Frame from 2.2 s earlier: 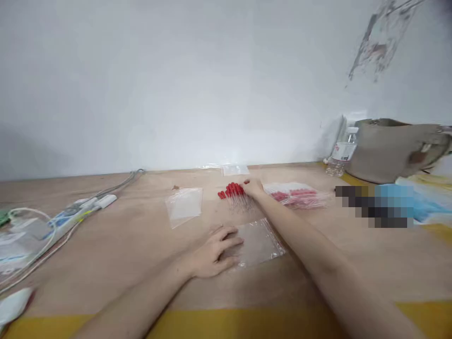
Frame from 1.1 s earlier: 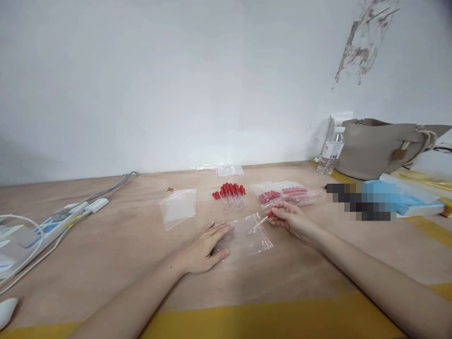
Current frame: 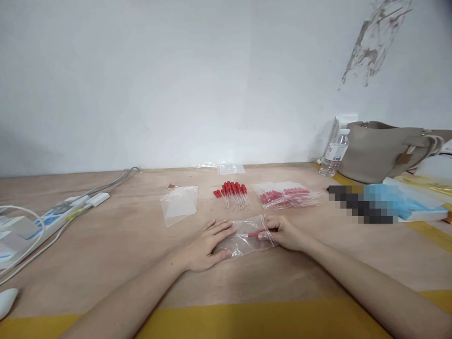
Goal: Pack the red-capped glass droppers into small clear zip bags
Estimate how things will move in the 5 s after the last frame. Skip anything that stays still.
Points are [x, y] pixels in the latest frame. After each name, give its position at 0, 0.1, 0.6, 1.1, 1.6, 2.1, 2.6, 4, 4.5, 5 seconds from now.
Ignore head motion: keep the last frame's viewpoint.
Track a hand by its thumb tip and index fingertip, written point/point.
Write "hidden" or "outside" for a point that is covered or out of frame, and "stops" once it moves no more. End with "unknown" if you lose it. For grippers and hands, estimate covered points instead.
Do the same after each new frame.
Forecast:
red-capped glass dropper: hidden hidden hidden [246, 192] [259, 185] [272, 213] [282, 213] [247, 234] stops
red-capped glass dropper: hidden hidden hidden hidden [254, 195] [254, 195] [254, 195] [254, 195] [257, 192] [278, 211]
left hand: [231, 254]/[237, 230] [230, 254]/[237, 230] [229, 253]/[232, 236] [230, 254]/[225, 244] [230, 253]/[234, 234] [230, 254]/[235, 231] [230, 253]/[235, 230] [231, 252]/[229, 242] [230, 254]/[236, 233] [231, 254]/[239, 238]
right hand: [261, 237]/[260, 239] [261, 234]/[258, 238] [259, 203]/[257, 202] [243, 186]/[243, 186] [258, 173]/[258, 173] [280, 202]/[285, 202] [290, 197]/[295, 198] [261, 199]/[259, 196] [252, 196]/[255, 184] [274, 208]/[285, 196]

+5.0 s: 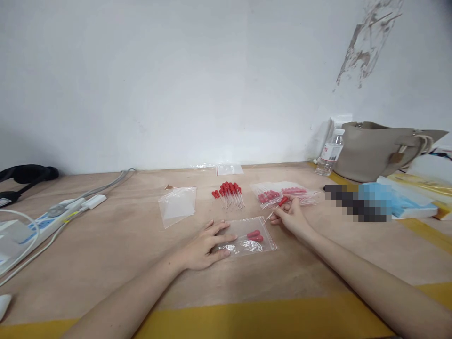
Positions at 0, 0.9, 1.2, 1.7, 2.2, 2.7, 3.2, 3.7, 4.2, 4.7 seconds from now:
red-capped glass dropper: [276, 210] [250, 229] [245, 230] [242, 229] [242, 229] [242, 229] [242, 229] [242, 229] hidden hidden
red-capped glass dropper: hidden hidden hidden hidden [241, 194] [264, 192] [269, 213] [259, 223] [245, 230] hidden
right hand: [272, 208]/[283, 196] [258, 227]/[259, 223] [259, 224]/[257, 221] [248, 199]/[246, 197] [242, 198]/[242, 198] [259, 196]/[268, 177] [269, 208]/[275, 204] [263, 225]/[261, 222] [260, 228]/[253, 228] [255, 196]/[255, 194]

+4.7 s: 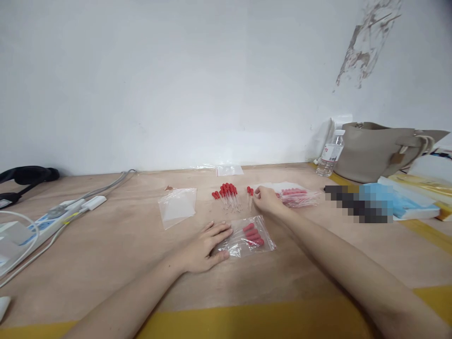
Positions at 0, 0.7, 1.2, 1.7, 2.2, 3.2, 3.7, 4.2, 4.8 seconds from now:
clear zip bag: [246, 236] [247, 237] [247, 237] [247, 236] [247, 236] [248, 236] [248, 234] [274, 193] [273, 195]
pair of red-capped glass droppers: [251, 197] [271, 198] [273, 210] [269, 215] [251, 227] [246, 229] [243, 227] hidden hidden
right hand: [255, 197]/[255, 195] [270, 193]/[275, 181] [273, 205]/[281, 203] [270, 211]/[277, 209] [258, 219]/[261, 221] [253, 223]/[255, 225] [256, 223]/[258, 226] [269, 182]/[273, 182] [252, 195]/[250, 196]

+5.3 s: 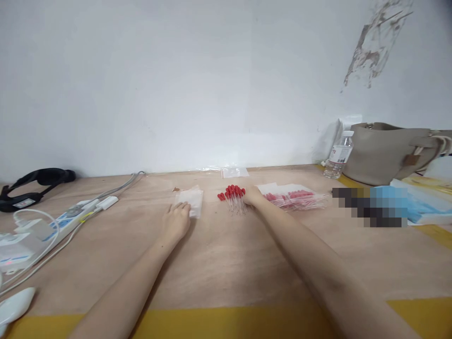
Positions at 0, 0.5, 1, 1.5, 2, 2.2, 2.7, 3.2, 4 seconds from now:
clear zip bag: [186, 205] [232, 231] [240, 242] [238, 241] [246, 243] [252, 240] stops
red-capped glass dropper: [244, 197] [269, 198] [270, 215] [258, 231] [252, 240] [252, 246] stops
red-capped glass dropper: hidden hidden hidden hidden hidden hidden [246, 198] [247, 193] [272, 225]
left hand: [186, 214]/[193, 211] [230, 249]/[238, 233] [233, 262]/[247, 244] [236, 260]/[245, 232] [237, 257]/[243, 233] [236, 252]/[243, 240] [235, 258]/[245, 240] [236, 259]/[245, 241] [236, 260]/[245, 237]
right hand: [242, 200]/[242, 197] [266, 198]/[271, 183] [267, 210]/[278, 205] [263, 232]/[265, 226] [262, 241]/[260, 238] [269, 246]/[265, 249] [252, 201]/[251, 202] [244, 195]/[244, 194] [278, 215]/[283, 214]

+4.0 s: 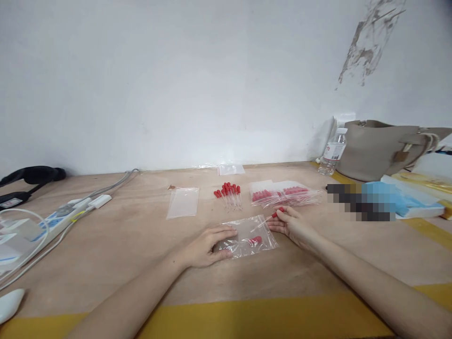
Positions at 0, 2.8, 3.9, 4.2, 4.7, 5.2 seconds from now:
red-capped glass dropper: [267, 220] [248, 240] stops
red-capped glass dropper: hidden hidden [275, 215] [275, 215] [260, 228] [257, 232]

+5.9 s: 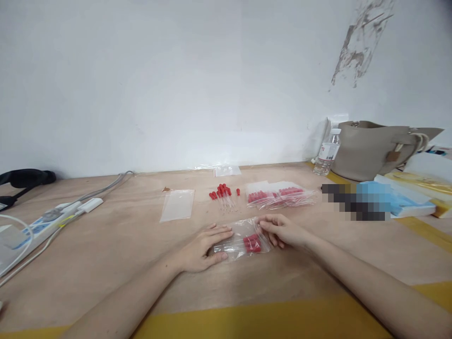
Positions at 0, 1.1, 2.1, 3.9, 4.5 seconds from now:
red-capped glass dropper: [239, 198] hidden [258, 224] hidden hidden
red-capped glass dropper: hidden hidden hidden [230, 198] [276, 199]

